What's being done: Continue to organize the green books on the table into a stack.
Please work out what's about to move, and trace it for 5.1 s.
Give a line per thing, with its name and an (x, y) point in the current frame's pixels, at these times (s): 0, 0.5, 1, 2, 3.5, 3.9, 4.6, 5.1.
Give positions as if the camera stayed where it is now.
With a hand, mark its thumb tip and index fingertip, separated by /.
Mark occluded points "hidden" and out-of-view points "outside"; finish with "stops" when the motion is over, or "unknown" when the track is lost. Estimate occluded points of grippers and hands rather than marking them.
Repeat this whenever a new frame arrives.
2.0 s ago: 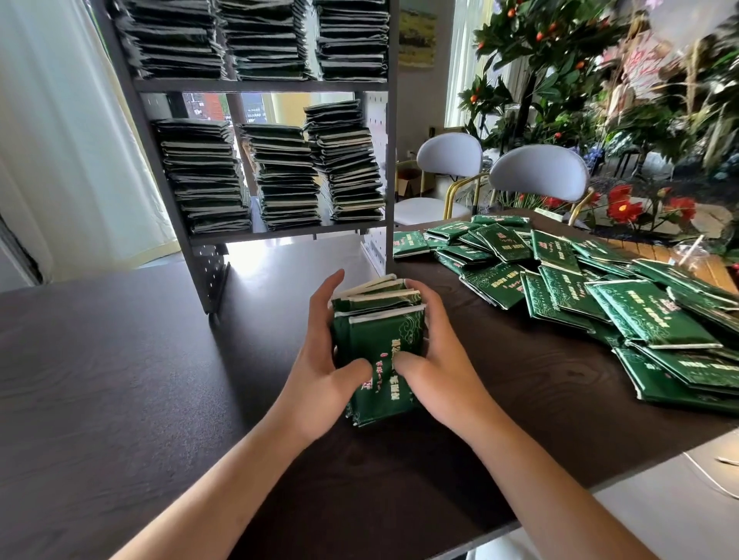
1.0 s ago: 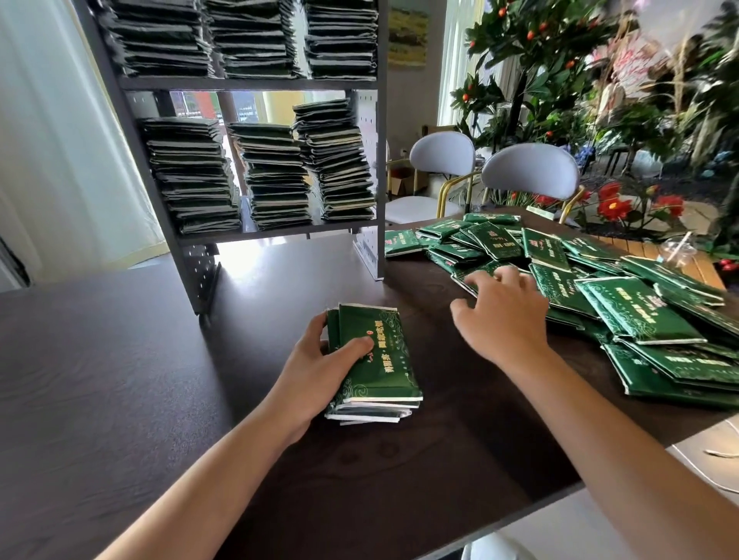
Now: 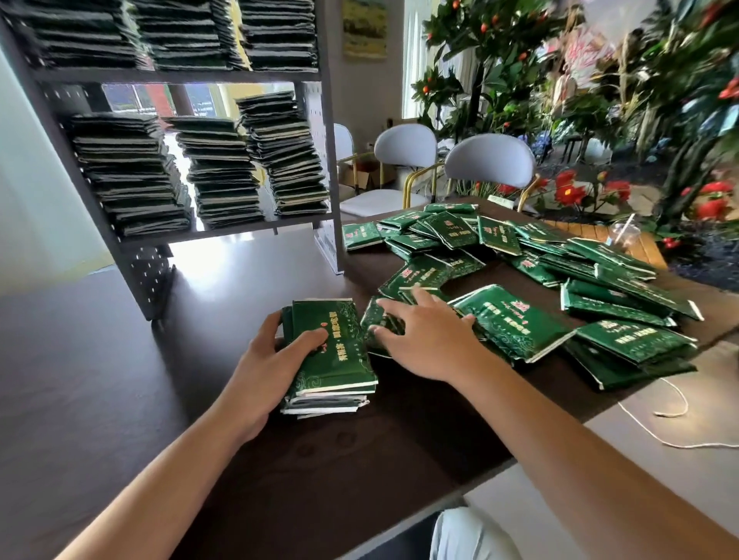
stack of green booklets: (328, 360) (326, 360) (317, 358) (306, 368) (301, 354) (295, 366) stops
green booklet with gold lettering: (430, 303) (438, 314) (384, 314) (317, 318) (306, 332) hidden hidden hidden
green booklet with gold lettering: hidden hidden hidden hidden (327, 300) (286, 313) (297, 317) (301, 315)
green booklet with gold lettering: (512, 322) (494, 317) (508, 336) (484, 330) stops
left hand: (323, 331)/(315, 312) (324, 332)/(314, 313) (315, 329)/(296, 313) (298, 320)/(280, 278) (287, 313)/(290, 303) (269, 295)/(290, 298) (274, 310)/(275, 305) (271, 309)/(272, 304)
right hand: (371, 325)/(378, 294) (502, 302)/(518, 303) (389, 313)/(410, 298) (314, 298)/(318, 280) (327, 307)/(310, 278) (303, 332)/(290, 277) (338, 351)/(334, 307) (342, 354)/(339, 309)

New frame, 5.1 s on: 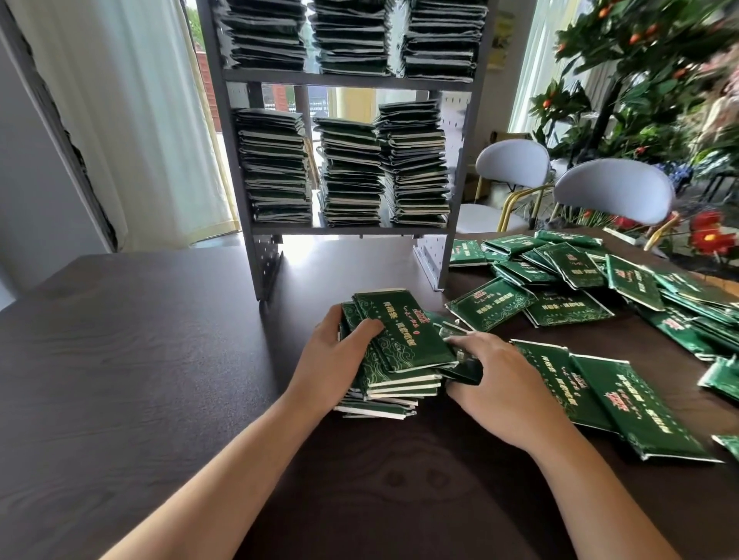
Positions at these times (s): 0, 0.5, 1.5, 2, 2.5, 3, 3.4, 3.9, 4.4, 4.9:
stack of green booklets: (387, 379) (387, 379) (399, 378) (415, 343) (415, 354) (415, 348) (411, 353) (404, 372) stops
green booklet with gold lettering: (458, 352) (480, 317) (424, 334) (443, 346) (424, 384) (414, 388) (410, 384) (403, 346) stops
green booklet with gold lettering: hidden (528, 394) (528, 394) (528, 394) (528, 394) (528, 394) (528, 394) (528, 394) (465, 373) (467, 373)
left hand: (376, 318)/(377, 312) (377, 324)/(382, 315) (402, 327)/(394, 315) (424, 356)/(384, 270) (434, 382)/(353, 267) (415, 397)/(383, 280) (397, 396)/(408, 315) (396, 342)/(383, 293) (395, 335)/(370, 281) (394, 335)/(384, 288)
right hand: (439, 380)/(440, 331) (481, 313)/(489, 344) (444, 326)/(449, 284) (439, 386)/(442, 281) (440, 394)/(438, 284) (432, 397)/(446, 279) (422, 399)/(420, 292) (419, 336)/(435, 285) (436, 380)/(442, 336) (440, 380)/(459, 337)

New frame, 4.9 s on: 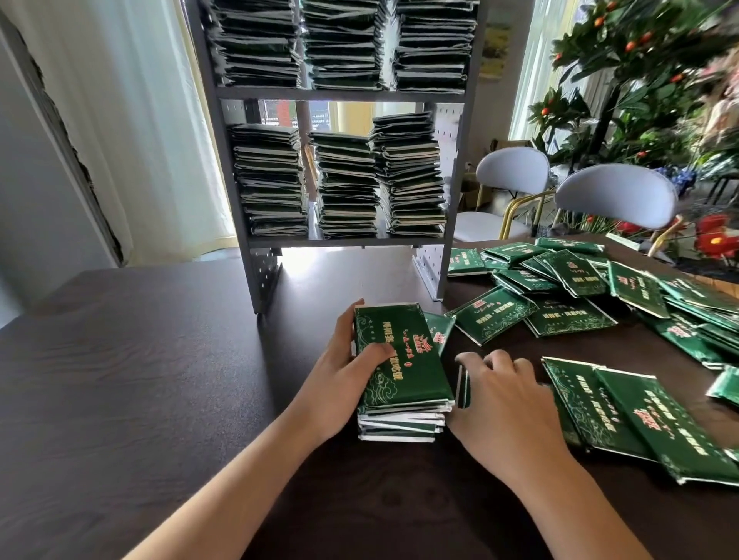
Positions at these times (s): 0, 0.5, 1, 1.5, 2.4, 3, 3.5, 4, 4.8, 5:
stack of green booklets: (401, 387) (402, 389) (403, 389) (405, 390) (402, 399) stops
green booklet with gold lettering: (464, 387) (462, 380) (483, 350) (513, 372) (408, 335) (404, 346) stops
green booklet with gold lettering: (440, 330) (440, 330) (440, 330) (440, 330) (440, 330) (440, 330) (440, 330) (445, 333) (474, 343) (468, 344)
left hand: (389, 349)/(379, 301) (385, 348)/(385, 311) (385, 349)/(384, 313) (392, 349)/(389, 310) (385, 347)/(390, 307) (378, 336)/(387, 327) (381, 334)/(390, 326) (385, 333)/(381, 326) stops
right hand: (438, 394)/(457, 349) (434, 392)/(458, 339) (468, 357)/(462, 323) (444, 414)/(429, 334) (429, 373)/(400, 352) (459, 342)/(443, 310) (414, 383)/(402, 337) (409, 393)/(420, 350) (445, 384)/(455, 338) (461, 382)/(459, 325)

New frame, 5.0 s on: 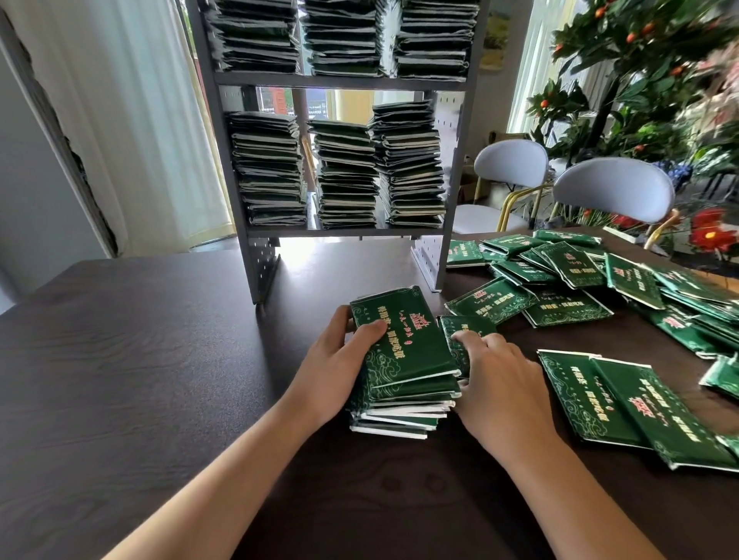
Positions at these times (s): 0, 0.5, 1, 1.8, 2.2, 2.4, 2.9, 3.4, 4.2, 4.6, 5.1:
green booklet with gold lettering: (404, 337) (408, 337) (401, 355) hidden hidden hidden hidden hidden hidden hidden hidden
green booklet with gold lettering: (466, 334) (467, 307) (422, 302) (409, 316) (410, 324) (410, 325) (410, 324) (409, 324) hidden hidden hidden
green booklet with gold lettering: (587, 396) (587, 396) (587, 396) (587, 396) (587, 396) (587, 396) (514, 372) (483, 347) (408, 322) (397, 326) (419, 333)
left hand: (385, 321)/(383, 319) (389, 324)/(389, 323) (394, 326)/(393, 329) (386, 315)/(396, 318) (392, 320)/(395, 312) (392, 321)/(396, 313) (393, 319)/(399, 316) (396, 318)/(398, 315) (375, 298)/(374, 283) (379, 307)/(379, 278) (399, 320)/(420, 312)
right hand: (460, 371)/(458, 316) (484, 319)/(479, 292) (441, 337)/(425, 314) (437, 334)/(424, 302) (476, 312)/(452, 305) (478, 346)/(483, 333) (448, 372)/(463, 337) (487, 365)/(478, 322) (445, 314)/(424, 296) (414, 311)/(420, 271) (430, 324)/(414, 322)

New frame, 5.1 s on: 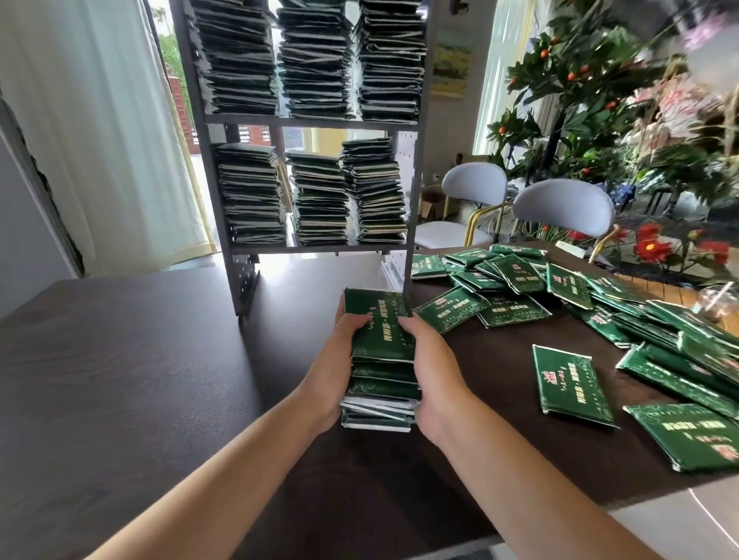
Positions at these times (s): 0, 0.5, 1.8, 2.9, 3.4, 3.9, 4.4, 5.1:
stack of green booklets: (380, 375) (401, 382) (402, 381) (383, 372) (382, 371) (384, 368) stops
green booklet with gold lettering: (379, 326) (419, 340) (423, 344) hidden hidden hidden hidden hidden
green booklet with gold lettering: (570, 384) (570, 384) (474, 310) (395, 320) (386, 320) stops
green booklet with gold lettering: (449, 309) (449, 309) (449, 309) (449, 309) (449, 309) (454, 311) (456, 321) (444, 292)
left hand: (368, 321)/(386, 314) (391, 329)/(389, 288) (388, 326)/(383, 287) (380, 311)/(379, 279) (371, 319)/(371, 290) (370, 320)/(369, 289) (368, 318)/(365, 287) (369, 320)/(349, 288)
right hand: (394, 323)/(381, 324) (476, 339)/(463, 337) (480, 318)/(478, 298) (404, 319)/(384, 311) (426, 303)/(412, 311) (430, 345)/(425, 328) (426, 345)/(430, 316) (446, 303)/(439, 282)

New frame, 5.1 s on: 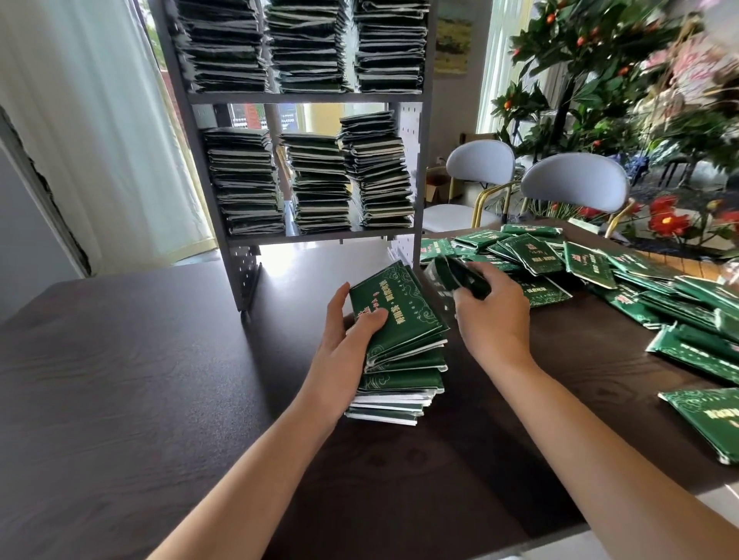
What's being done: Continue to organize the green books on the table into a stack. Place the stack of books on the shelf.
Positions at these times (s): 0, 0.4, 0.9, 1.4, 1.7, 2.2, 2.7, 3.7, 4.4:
stack of green booklets: (398, 358) (397, 364) (398, 365) (396, 360) (398, 359) (393, 358) (394, 356) outside outside
green booklet with gold lettering: (457, 277) (405, 268) (383, 298) (389, 309) (394, 311) (398, 308) (408, 310) outside outside
left hand: (377, 311)/(354, 278) (389, 311)/(365, 274) (345, 292)/(383, 291) (377, 309)/(398, 312) (380, 313)/(386, 292) (382, 303)/(380, 318) (402, 311)/(374, 352) outside outside
right hand: (460, 289)/(452, 266) (426, 282)/(396, 266) (428, 293)/(392, 300) (417, 307)/(392, 300) (429, 295)/(386, 313) (414, 307)/(399, 329) (410, 308)/(402, 345) outside outside

